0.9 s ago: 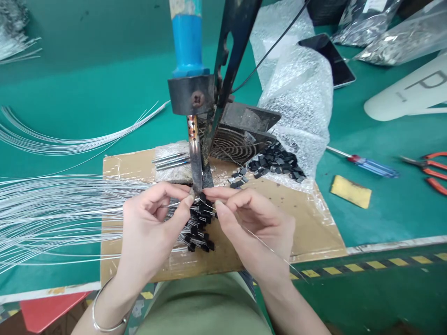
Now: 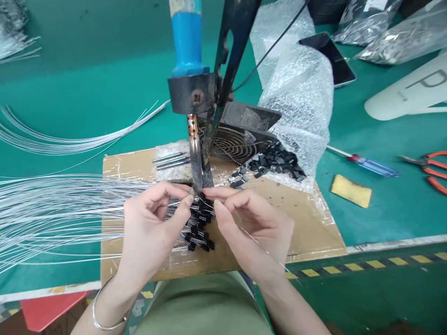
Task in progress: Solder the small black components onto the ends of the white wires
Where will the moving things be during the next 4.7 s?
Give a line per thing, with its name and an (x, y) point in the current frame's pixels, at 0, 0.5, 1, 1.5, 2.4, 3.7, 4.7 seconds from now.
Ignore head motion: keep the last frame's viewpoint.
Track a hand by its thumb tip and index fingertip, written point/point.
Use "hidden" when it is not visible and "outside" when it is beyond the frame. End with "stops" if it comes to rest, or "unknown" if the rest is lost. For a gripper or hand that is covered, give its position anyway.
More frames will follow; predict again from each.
thin silver solder wire: (257, 242) (255, 246) (255, 246) (254, 246) (254, 247) (317, 237) (248, 289)
pair of white wires: hidden hidden hidden hidden hidden (122, 131) (146, 249)
left hand: (193, 200)/(193, 202) (192, 199)/(192, 204) (192, 199)/(193, 204) (193, 200)/(193, 204) (192, 201)/(193, 205) (137, 122)/(133, 123) (171, 246)/(163, 259)
right hand: (214, 204)/(220, 221) (213, 207)/(218, 221) (213, 206)/(219, 221) (212, 205)/(217, 220) (212, 207)/(216, 220) (274, 188)/(278, 200) (191, 268)/(196, 267)

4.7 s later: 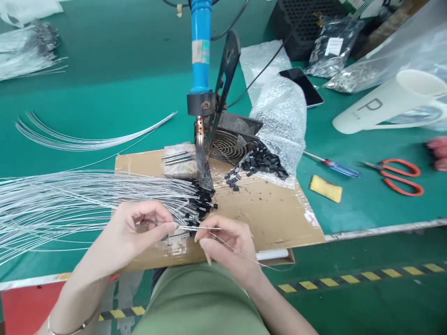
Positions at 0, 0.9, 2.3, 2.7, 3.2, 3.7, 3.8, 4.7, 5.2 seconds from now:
thin silver solder wire: (241, 255) (247, 242) (246, 237) (263, 239) (245, 232) (243, 225) (244, 223) (243, 219) (250, 222)
pair of white wires: (157, 224) (150, 219) (177, 215) (177, 214) (177, 214) (179, 214) (180, 215) (183, 208) (183, 210)
left hand: (178, 223)/(171, 234) (171, 217)/(167, 229) (198, 213)/(201, 223) (198, 211)/(198, 221) (196, 211)/(197, 219) (198, 212)/(199, 222) (197, 213)/(198, 225) (191, 210)/(192, 209) (194, 209)/(193, 210)
right hand: (195, 239)/(198, 243) (200, 223)/(206, 232) (207, 212)/(208, 220) (236, 201)/(207, 206) (204, 211)/(200, 208) (205, 211)/(202, 212) (205, 211)/(203, 213) (210, 202)/(204, 205) (215, 201)/(202, 201)

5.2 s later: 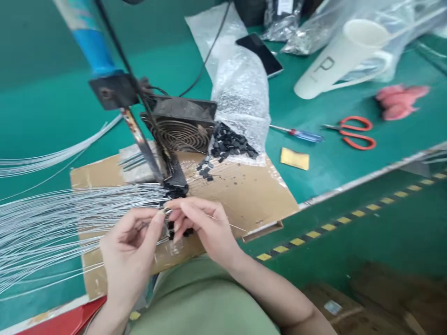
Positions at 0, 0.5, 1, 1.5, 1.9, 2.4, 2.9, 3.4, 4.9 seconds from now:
thin silver solder wire: (217, 219) (205, 221) (208, 224) (207, 214) (208, 212) (204, 219) (204, 220) (204, 220) (239, 217)
right hand: (176, 206)/(165, 208) (167, 215)/(162, 214) (167, 217)/(165, 217) (169, 217)/(170, 222) (171, 216)/(170, 221) (170, 213)/(167, 217) (171, 212)/(168, 218) (171, 212)/(170, 217) (208, 183)/(206, 185)

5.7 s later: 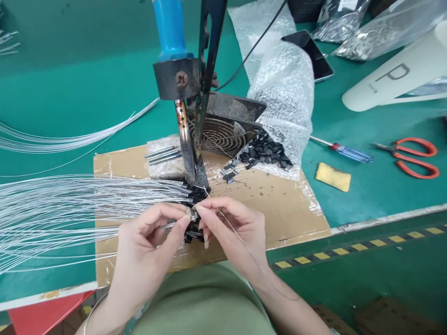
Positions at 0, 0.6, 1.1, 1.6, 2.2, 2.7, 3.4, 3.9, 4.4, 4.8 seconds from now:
thin silver solder wire: (251, 255) (251, 253) (246, 255) (249, 242) (254, 222) (254, 221) (255, 221) (256, 224) stops
pair of white wires: (168, 224) (169, 223) (170, 215) (169, 206) (168, 194) stops
small black component: (194, 214) (194, 214) (191, 207) (192, 196) (190, 188) stops
left hand: (190, 216)/(191, 224) (190, 215)/(191, 224) (190, 208)/(189, 216) (189, 200)/(188, 207) (186, 190)/(188, 194) (184, 189)/(189, 192) (184, 189)/(188, 193) stops
right hand: (196, 210)/(195, 213) (197, 209)/(195, 214) (212, 213)/(205, 201) (210, 210)/(217, 224) (207, 196)/(217, 212) stops

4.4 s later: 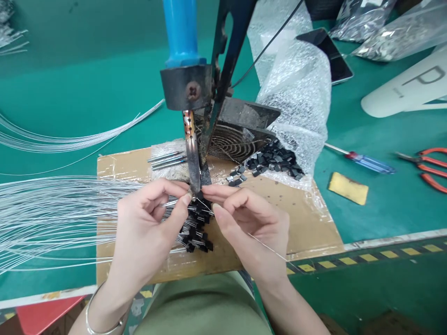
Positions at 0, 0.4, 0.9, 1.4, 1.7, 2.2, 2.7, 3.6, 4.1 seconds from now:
thin silver solder wire: (265, 246) (265, 246) (264, 248) (263, 248) (261, 248) (257, 251) stops
right hand: (211, 207)/(222, 225) (211, 206)/(222, 225) (210, 206)/(221, 224) (211, 206)/(220, 224) (209, 207)/(218, 224) (209, 210)/(215, 224) (209, 211)/(212, 223) (209, 210)/(210, 220) (208, 210)/(210, 218)

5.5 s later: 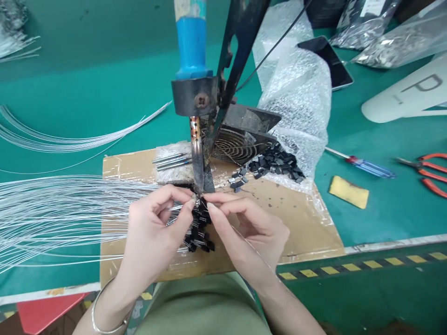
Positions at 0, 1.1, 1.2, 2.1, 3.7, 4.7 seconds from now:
thin silver solder wire: (257, 252) (322, 224) (321, 224) (258, 285) (253, 271) (263, 266)
pair of white wires: hidden (113, 130) (105, 126) (111, 252) (144, 232) (177, 231)
left hand: (193, 203)/(194, 209) (126, 122)/(125, 125) (119, 117)/(119, 121) (137, 251)/(134, 264) (105, 213)/(107, 194) (197, 225)/(194, 240)
right hand: (211, 210)/(212, 220) (318, 188)/(277, 194) (315, 189)/(276, 195) (203, 255)/(202, 259) (209, 234)/(209, 248) (211, 228)/(201, 228)

